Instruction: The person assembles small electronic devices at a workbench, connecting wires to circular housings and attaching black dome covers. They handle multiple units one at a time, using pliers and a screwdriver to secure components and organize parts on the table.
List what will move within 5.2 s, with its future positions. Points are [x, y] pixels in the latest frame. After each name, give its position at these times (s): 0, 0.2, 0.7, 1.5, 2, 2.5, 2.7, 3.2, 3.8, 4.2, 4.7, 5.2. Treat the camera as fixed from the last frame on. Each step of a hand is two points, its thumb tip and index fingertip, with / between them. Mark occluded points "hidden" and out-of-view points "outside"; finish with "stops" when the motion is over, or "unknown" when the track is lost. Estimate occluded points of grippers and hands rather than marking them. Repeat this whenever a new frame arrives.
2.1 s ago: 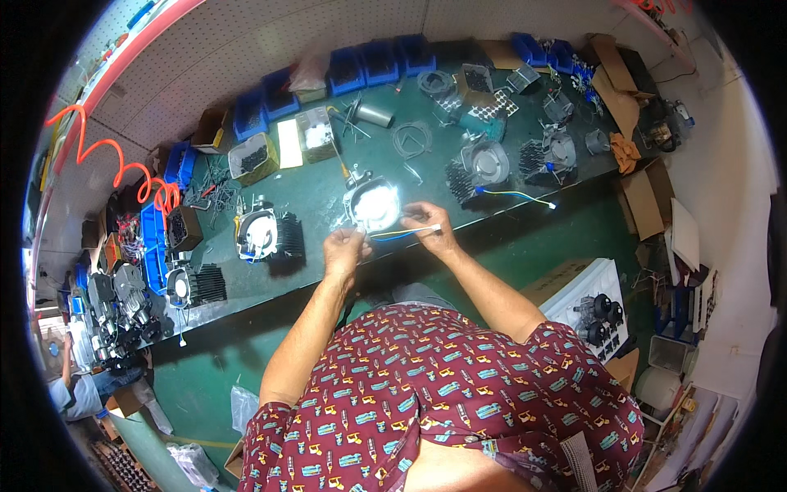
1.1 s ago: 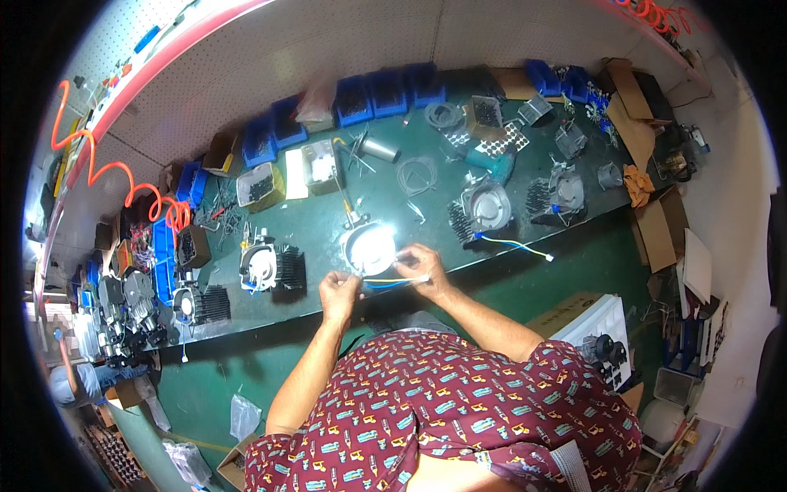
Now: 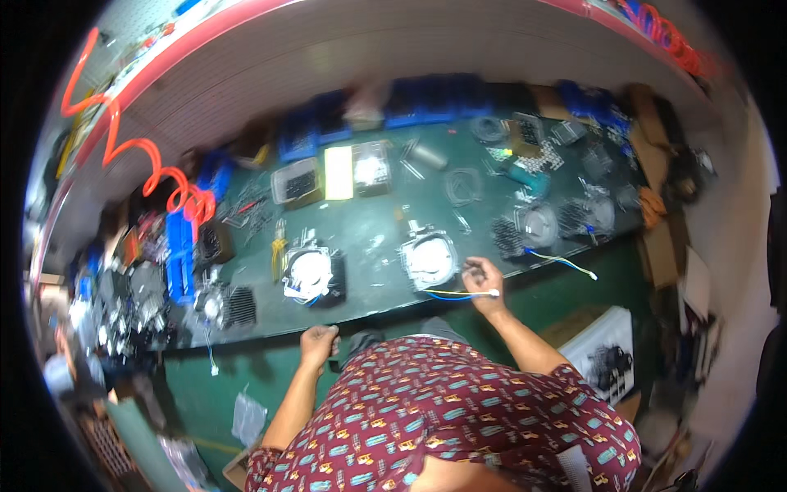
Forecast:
thin sealing ring: hidden hidden [461, 192] [429, 165] [326, 236] [294, 245] [324, 258] [326, 263] [328, 261] [317, 268] stops
thin sealing ring: hidden hidden [463, 190] [433, 164] [325, 244] [355, 275] [339, 280] [334, 279] [340, 273] [367, 253] [233, 310] [207, 294]
left hand: [338, 327]/[337, 334] [325, 324]/[324, 331] [312, 353]/[311, 360] [350, 250]/[342, 236] [279, 259]/[282, 260] [274, 276]/[272, 269] [300, 281]/[298, 277] [303, 281]/[302, 279] [298, 280]/[294, 277] [296, 287]/[306, 279] [213, 311]/[221, 313] [199, 314]/[202, 313]
right hand: [466, 273]/[470, 262] [488, 251]/[491, 245] [447, 208]/[454, 201] [470, 169]/[463, 170] [369, 234]/[368, 233] [383, 265]/[384, 253] [353, 288]/[358, 276] [340, 289]/[348, 282] [356, 286]/[360, 277] [407, 264]/[404, 248] [248, 302]/[243, 300] [244, 313]/[247, 300]

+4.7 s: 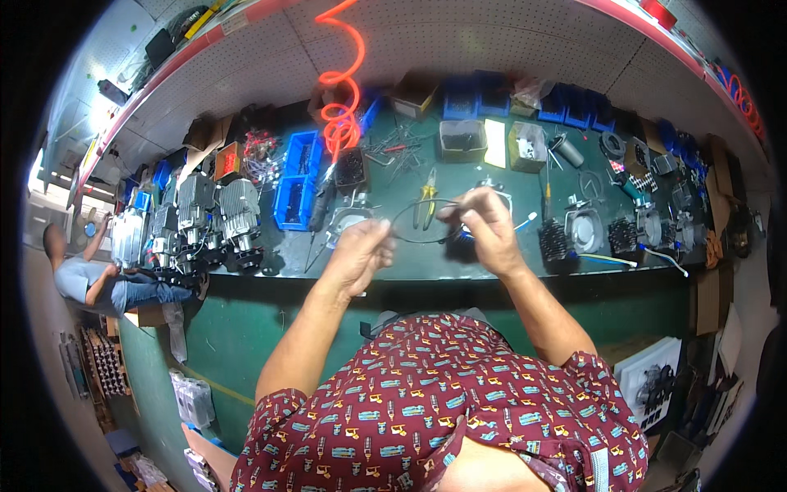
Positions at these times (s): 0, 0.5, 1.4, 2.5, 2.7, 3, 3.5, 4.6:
thin sealing ring: [425, 221] [342, 218] [366, 229] hidden hidden hidden hidden hidden
left hand: [383, 224]/[389, 229] [324, 238]/[326, 238] [345, 244]/[343, 240] [524, 287]/[524, 284] [570, 345]/[571, 339] [609, 362]/[608, 355] [646, 353]/[640, 349] [642, 376]/[633, 373]
right hand: [466, 211]/[459, 208] [393, 244]/[399, 230] [378, 255]/[387, 252] [482, 397]/[482, 399] [503, 402]/[502, 403] [555, 394]/[552, 395] [628, 405]/[624, 409] [654, 389]/[645, 394]

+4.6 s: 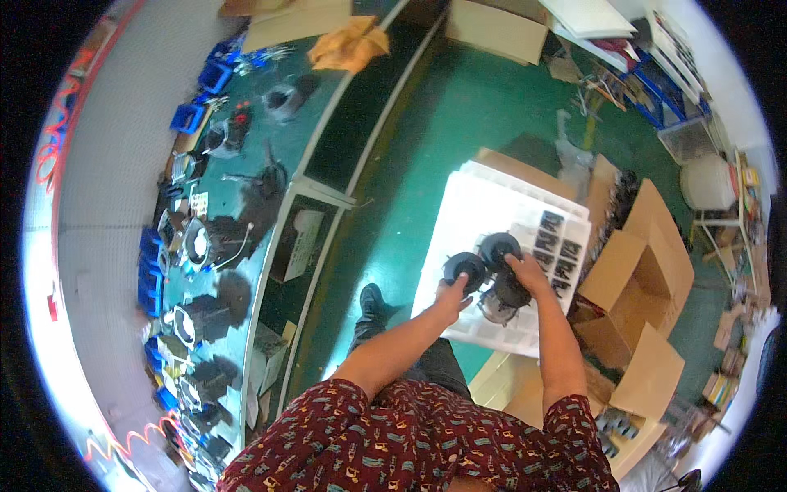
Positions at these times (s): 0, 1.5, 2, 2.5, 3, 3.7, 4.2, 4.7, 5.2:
metal cover with black round flange: [464, 272] [161, 286] [156, 292] [142, 304] [182, 269] [180, 260] [174, 254] stops
metal cover with black round flange: [499, 252] [420, 264] [414, 244] [333, 196] [246, 170] [235, 173] [212, 175] stops
metal cover with black round flange: [508, 293] [438, 299] [436, 278] [370, 229] [271, 182] [261, 185] [235, 187] stops
left hand: [462, 274]/[455, 277] [163, 278]/[168, 261] [160, 289]/[169, 277] [145, 305]/[149, 293] [183, 266]/[179, 258] [186, 267]/[174, 275] [222, 233]/[195, 260] [227, 234]/[198, 258] [192, 248]/[174, 267]
right hand: [505, 256]/[513, 256] [435, 268]/[447, 270] [427, 246]/[441, 243] [344, 196]/[361, 186] [246, 164]/[264, 151] [239, 161]/[251, 147] [201, 240]/[210, 243] [203, 238]/[212, 242] [220, 207]/[226, 213]

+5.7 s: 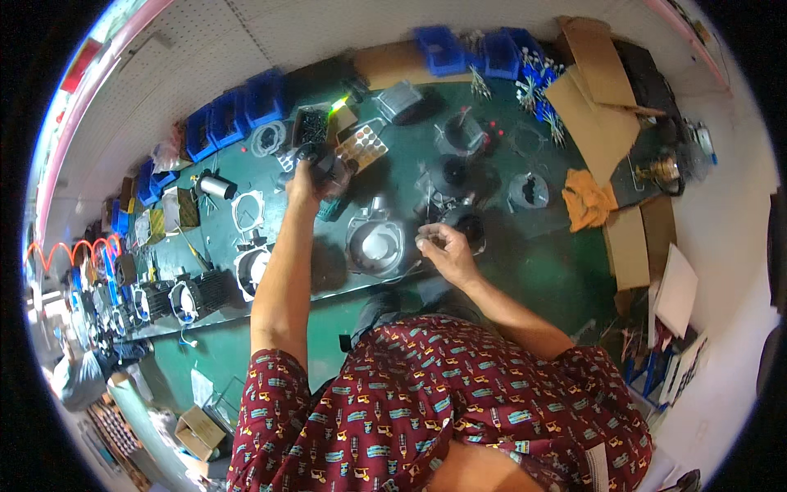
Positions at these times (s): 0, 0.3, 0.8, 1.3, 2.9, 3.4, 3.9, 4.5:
metal cover with black round flange: [320, 169] [293, 162] [288, 266] [305, 278] [361, 249] [370, 245] [376, 248] [376, 248]
left hand: [306, 158]/[312, 165] [276, 167]/[286, 162] [264, 278]/[271, 251] [282, 290]/[285, 258] [336, 254]/[335, 228] [347, 245]/[349, 227] [328, 248]/[330, 237] [351, 265]/[342, 261]
right hand: [419, 243]/[420, 234] [409, 264]/[415, 256] [388, 277]/[399, 266] [388, 274]/[397, 265] [385, 276]/[397, 265] [385, 274]/[396, 265] [390, 273]/[399, 262] [395, 269]/[407, 262]

